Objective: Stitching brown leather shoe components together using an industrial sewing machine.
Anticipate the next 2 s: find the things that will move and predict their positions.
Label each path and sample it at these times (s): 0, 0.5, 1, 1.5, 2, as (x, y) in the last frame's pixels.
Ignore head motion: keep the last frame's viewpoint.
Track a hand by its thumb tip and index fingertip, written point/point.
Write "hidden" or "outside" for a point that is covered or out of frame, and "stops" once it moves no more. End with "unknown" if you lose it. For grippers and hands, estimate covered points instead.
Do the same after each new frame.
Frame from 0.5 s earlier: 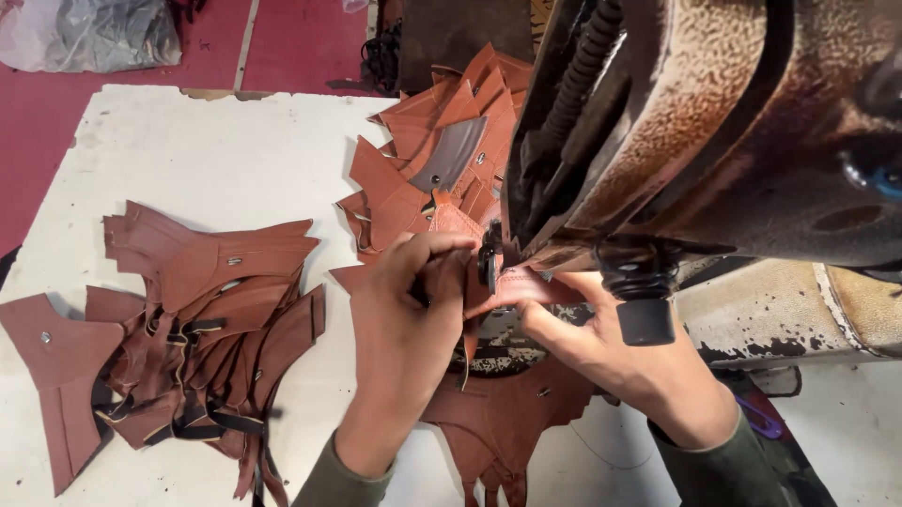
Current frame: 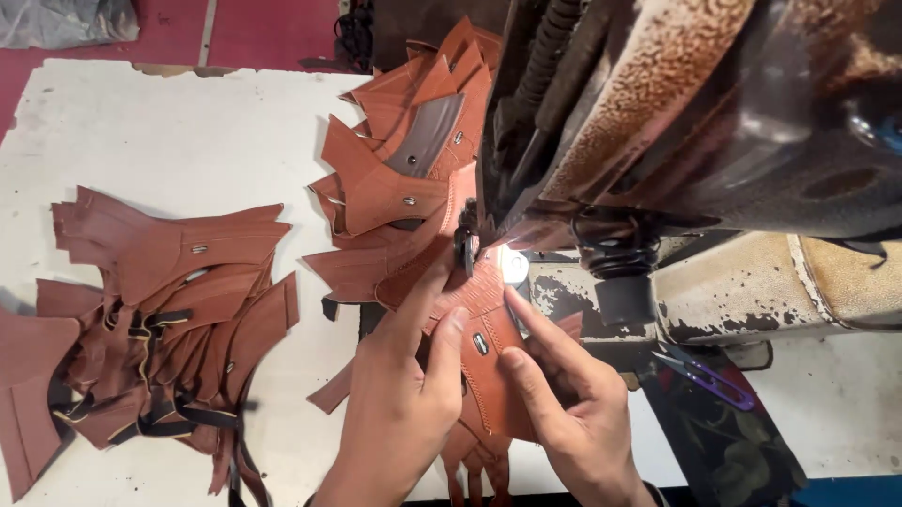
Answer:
brown leather shoe upper: (472, 317) (478, 293) (478, 285) (447, 250) (452, 237)
left hand: (456, 321)/(448, 252) (454, 258)/(474, 224) (433, 283)/(459, 257) (453, 289)/(462, 262) (464, 271)/(474, 252)
right hand: (513, 358)/(516, 295) (490, 335)/(509, 265) (557, 270)/(562, 240) (574, 333)/(584, 299) (623, 391)/(626, 364)

